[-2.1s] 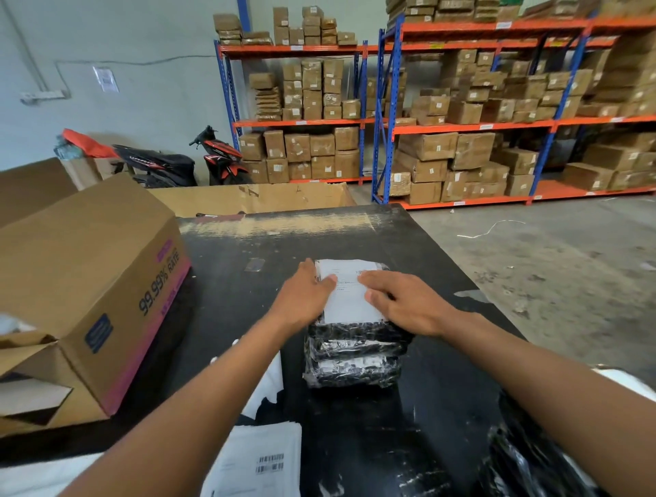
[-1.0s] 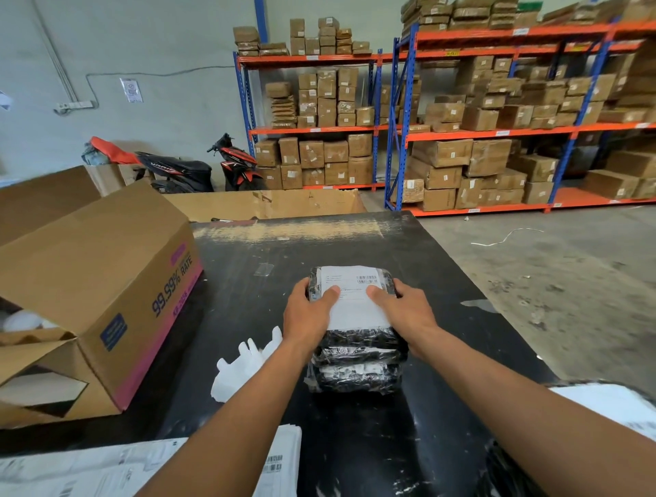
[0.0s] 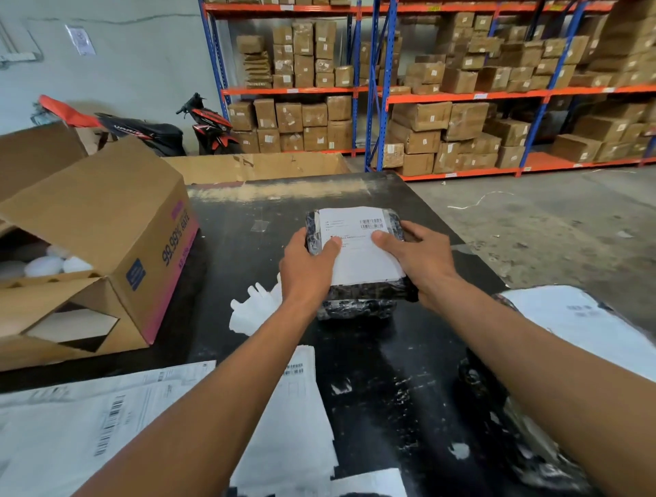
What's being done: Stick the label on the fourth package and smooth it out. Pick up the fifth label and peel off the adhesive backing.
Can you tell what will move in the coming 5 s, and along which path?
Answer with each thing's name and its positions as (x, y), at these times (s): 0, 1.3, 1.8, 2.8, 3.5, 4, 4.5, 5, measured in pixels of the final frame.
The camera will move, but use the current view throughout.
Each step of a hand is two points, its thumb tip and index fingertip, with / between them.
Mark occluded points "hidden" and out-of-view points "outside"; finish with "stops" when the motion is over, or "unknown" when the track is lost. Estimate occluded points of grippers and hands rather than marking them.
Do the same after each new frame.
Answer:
black plastic-wrapped package: (359, 253) (395, 408) (393, 406) (406, 408) stops
white shipping label: (287, 420) (287, 420) (287, 420) (272, 418) (263, 413) (256, 324) (294, 255) (300, 261)
left hand: (334, 237)/(324, 228) (377, 402)/(350, 381) (378, 399)/(358, 401) (242, 394)/(233, 391) (241, 396)/(226, 396) (228, 318)/(231, 327) (244, 308)/(258, 311) (252, 298)/(264, 302)
right hand: (372, 237)/(388, 228) (427, 397)/(445, 373) (431, 402)/(445, 384) (297, 409)/(299, 407) (296, 400)/(295, 406) (261, 342)/(274, 340) (289, 290)/(296, 275) (292, 286)/(302, 276)

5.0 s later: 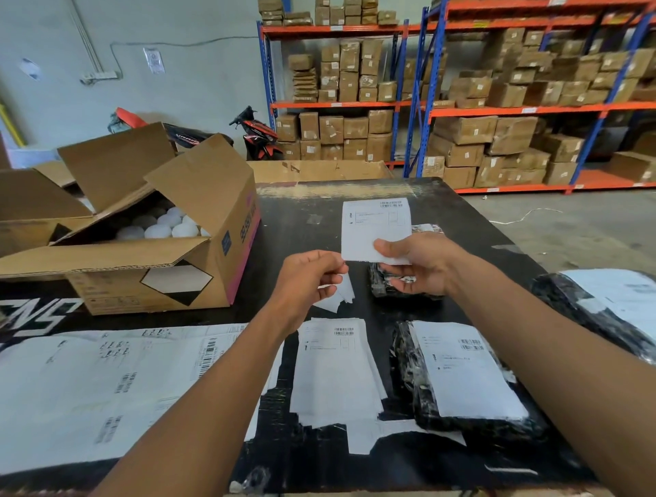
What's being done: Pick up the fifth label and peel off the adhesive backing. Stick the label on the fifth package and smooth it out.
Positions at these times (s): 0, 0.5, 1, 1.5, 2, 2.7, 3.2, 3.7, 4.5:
white shipping label: (376, 231) (372, 237) (340, 287) (335, 285) (314, 261) (375, 214) (391, 191) (365, 203) (419, 216)
translucent white backing sheet: hidden hidden hidden hidden (290, 247) (312, 233) (326, 282) (342, 276) (342, 276)
left hand: (337, 257)/(345, 262) (339, 257)/(349, 262) (342, 252)/(352, 254) (334, 262)/(342, 265) (322, 258)/(320, 256) (277, 247)/(270, 242) (308, 274)/(306, 271) (341, 178)/(342, 202) (403, 201)/(408, 182)
right hand: (370, 249)/(375, 245) (368, 253)/(374, 252) (349, 246)/(347, 251) (349, 248)/(347, 251) (349, 251)/(344, 259) (411, 197)/(405, 198) (421, 183)/(408, 184) (381, 200)/(377, 207) (452, 204)/(447, 211)

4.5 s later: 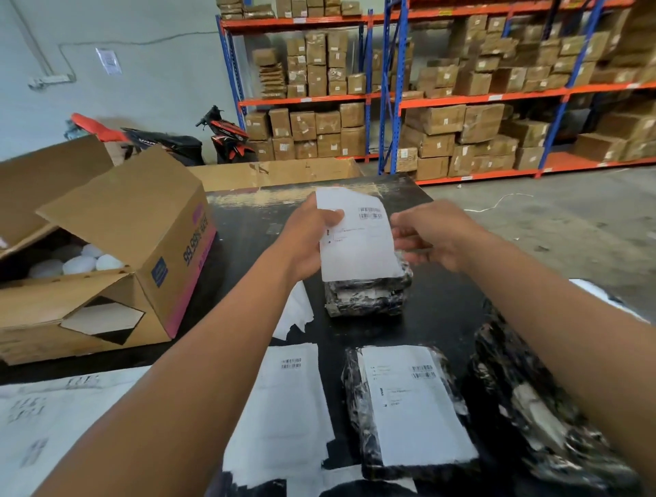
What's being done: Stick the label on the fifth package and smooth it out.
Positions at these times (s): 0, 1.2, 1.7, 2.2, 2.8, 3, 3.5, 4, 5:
white shipping label: (357, 236) (365, 240) (368, 240) (367, 238) (365, 243) (365, 245) (366, 248) (367, 249) (367, 254)
left hand: (340, 219)/(346, 196) (344, 239)/(337, 237) (347, 237)/(340, 234) (347, 234)/(332, 230) (346, 241)/(336, 242) (346, 243)/(336, 244) (351, 246)/(336, 245) (350, 247)/(336, 250) (347, 261)/(336, 252)
right hand: (392, 220)/(389, 227) (384, 236)/(386, 231) (386, 235)/(390, 230) (379, 236)/(393, 229) (379, 242)/(391, 237) (379, 245)/(391, 240) (378, 246)/(393, 245) (379, 251)/(390, 246) (388, 258)/(399, 248)

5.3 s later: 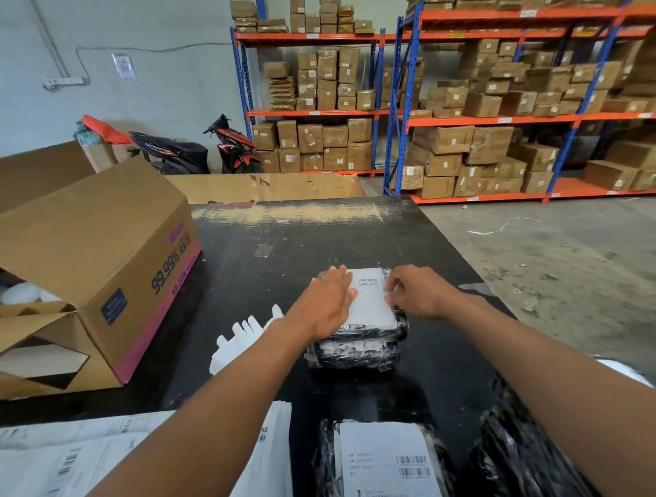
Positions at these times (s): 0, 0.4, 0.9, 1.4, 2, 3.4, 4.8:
right hand: (388, 294)/(394, 295) (375, 274)/(371, 263) (365, 272)/(361, 274) (401, 273)/(401, 278) (388, 282)/(382, 282) (363, 314)/(360, 286) (366, 298)/(367, 277)

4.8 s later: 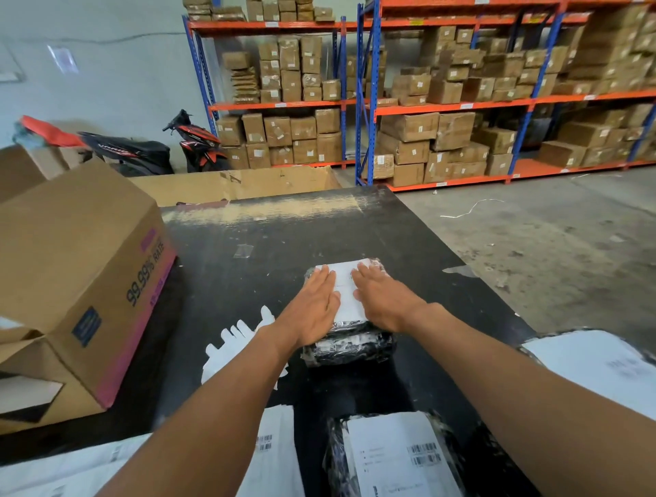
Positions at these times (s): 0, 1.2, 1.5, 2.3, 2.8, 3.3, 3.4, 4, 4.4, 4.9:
left hand: (337, 292)/(331, 269) (330, 337)/(340, 303) (293, 307)/(305, 277) (304, 305)/(322, 291) (320, 275)/(330, 263) (290, 278)/(298, 264) (285, 274)/(288, 268) (323, 281)/(297, 267) (329, 289)/(318, 276) (327, 286)/(304, 263)
right hand: (359, 290)/(357, 270) (358, 292)/(356, 274) (358, 292)/(356, 273) (359, 292)/(356, 273) (356, 291)/(352, 272) (355, 292)/(349, 273) (355, 291)/(350, 273) (350, 278)/(377, 264) (354, 277)/(367, 288) (362, 276)/(376, 266)

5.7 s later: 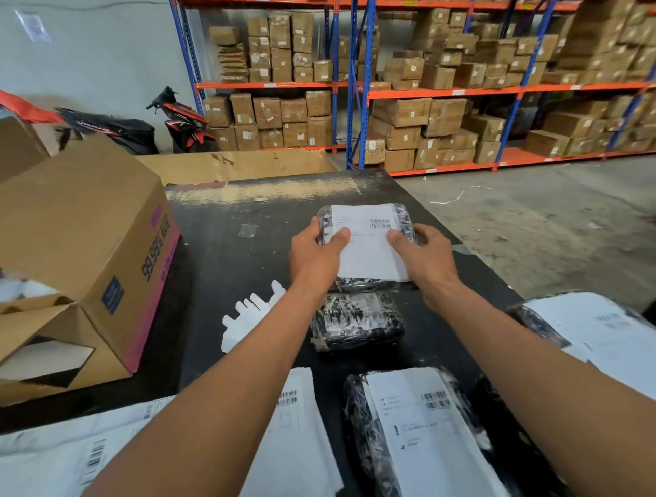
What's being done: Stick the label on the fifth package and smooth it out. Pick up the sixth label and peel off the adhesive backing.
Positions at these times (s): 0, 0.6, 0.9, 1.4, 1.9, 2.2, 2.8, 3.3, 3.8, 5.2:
black plastic-wrapped package: (367, 246) (406, 345) (419, 398) (430, 410) (427, 411) (443, 412) stops
white shipping label: (367, 243) (409, 340) (419, 391) (429, 404) (430, 403) (444, 405) stops
white shipping label: (290, 436) (290, 436) (290, 436) (290, 436) (290, 436) (290, 436) (274, 441) (281, 437) (269, 377) (397, 220)
left hand: (345, 230)/(311, 218) (390, 322)/(370, 316) (397, 374)/(354, 357) (418, 396)/(360, 365) (358, 401)/(338, 377) (235, 437)/(241, 412) (241, 440)/(231, 442) (258, 441)/(232, 440) (227, 418)/(226, 431) (365, 289)/(377, 291)
right hand: (390, 228)/(396, 226) (433, 316)/(432, 331) (450, 361)/(445, 374) (466, 379)/(463, 356) (464, 386)/(481, 345) (347, 400)/(338, 392) (280, 434)/(299, 448) (297, 429)/(313, 435) (290, 395)/(299, 417) (406, 243)/(413, 235)

